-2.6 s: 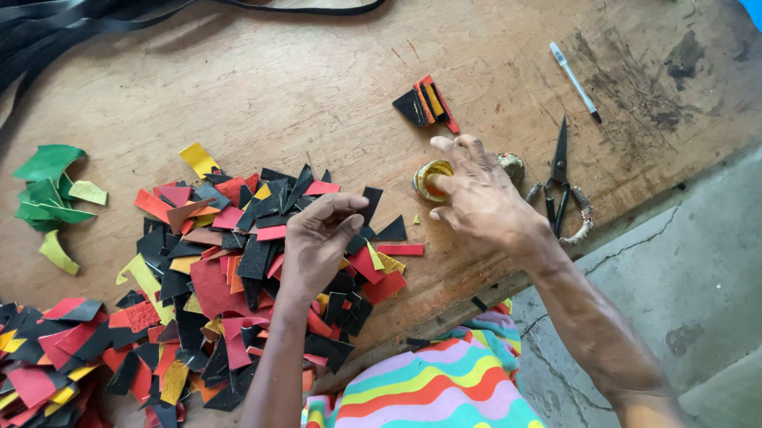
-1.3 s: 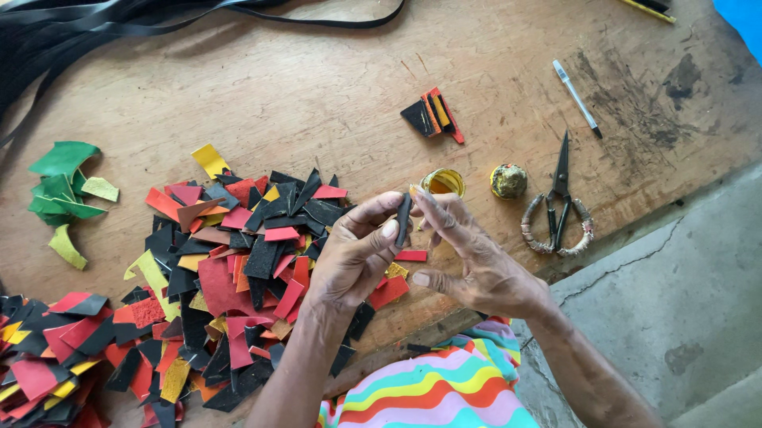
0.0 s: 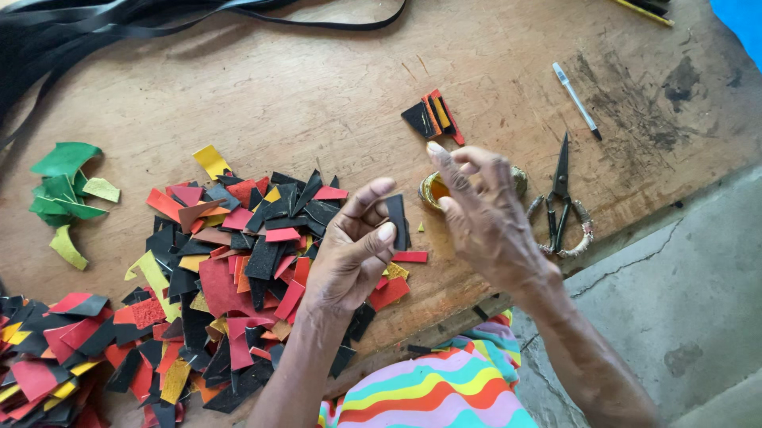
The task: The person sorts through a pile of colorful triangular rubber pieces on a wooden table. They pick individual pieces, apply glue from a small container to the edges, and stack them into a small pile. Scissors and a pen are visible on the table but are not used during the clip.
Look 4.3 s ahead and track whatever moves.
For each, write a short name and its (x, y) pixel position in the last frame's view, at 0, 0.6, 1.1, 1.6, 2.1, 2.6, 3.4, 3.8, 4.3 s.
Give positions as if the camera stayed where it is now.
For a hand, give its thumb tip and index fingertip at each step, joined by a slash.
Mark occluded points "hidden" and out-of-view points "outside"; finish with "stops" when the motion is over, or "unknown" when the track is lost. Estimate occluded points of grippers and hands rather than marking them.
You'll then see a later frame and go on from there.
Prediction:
black four-sided rubber piece: (396, 221) (387, 226) (395, 225) (388, 224) (383, 212) (385, 166) (424, 120) (415, 121) (415, 121)
left hand: (387, 231)/(387, 191) (378, 228)/(375, 212) (388, 225)/(381, 198) (384, 225)/(379, 193) (378, 224)/(373, 193) (381, 177)/(382, 170) (416, 125)/(426, 118) (405, 116)/(419, 108) (329, 192)/(331, 180)
right hand: (448, 205)/(431, 162) (473, 205)/(458, 194) (420, 272)/(408, 203) (422, 274)/(404, 230) (419, 255)/(392, 232) (499, 186)/(504, 142) (527, 193)/(537, 159) (512, 198)/(522, 162) (463, 234)/(459, 190)

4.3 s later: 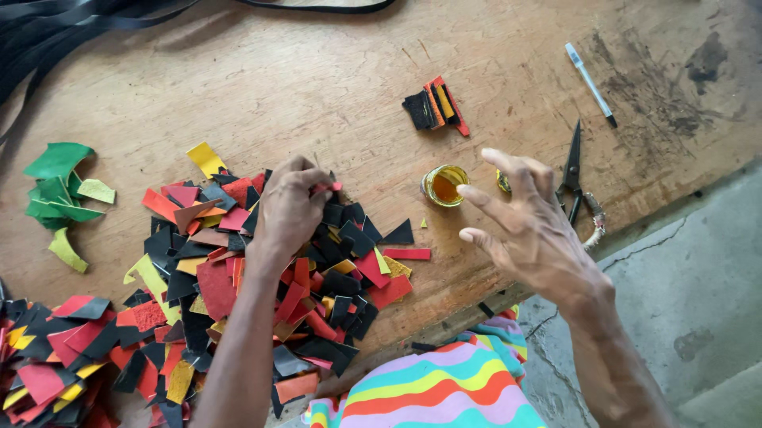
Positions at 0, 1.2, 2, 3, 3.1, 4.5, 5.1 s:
red rubber piece: (330, 187) (386, 219) (392, 220) (375, 215) (380, 216) (392, 227) (417, 112)
left hand: (327, 193)/(329, 180) (370, 225)/(372, 204) (379, 228)/(381, 202) (370, 219)/(376, 209) (376, 226)/(383, 207) (390, 236)/(390, 216) (407, 121)/(416, 110)
right hand: (465, 240)/(462, 195) (446, 275)/(449, 207) (416, 306)/(392, 258) (442, 252)/(432, 204) (425, 277)/(412, 214) (443, 184)/(426, 138) (528, 185)/(543, 133)

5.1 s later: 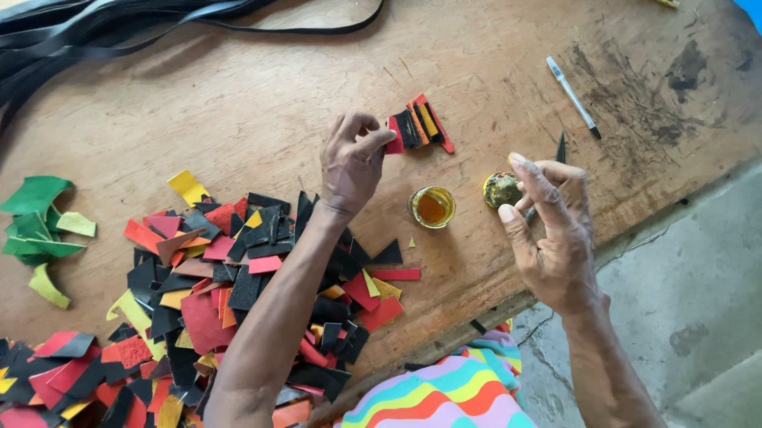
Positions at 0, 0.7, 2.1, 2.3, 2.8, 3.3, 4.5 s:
red rubber piece: (394, 136) (405, 131) (387, 149) stops
long tapered black rubber piece: (302, 212) (302, 212) (303, 214) (301, 214) (324, 212) (210, 227) (366, 232)
left hand: (385, 145)/(393, 135) (387, 135)/(398, 130) (299, 232)/(291, 219) (298, 229)/(288, 207) (293, 220)/(317, 216) (204, 245)/(195, 224) (351, 256)/(352, 227)
right hand: (505, 209)/(515, 160) (511, 211)/(517, 170) (433, 248)/(425, 213) (434, 239)/(425, 213) (453, 263)/(443, 233) (458, 262)/(450, 234) (410, 318)/(408, 241)

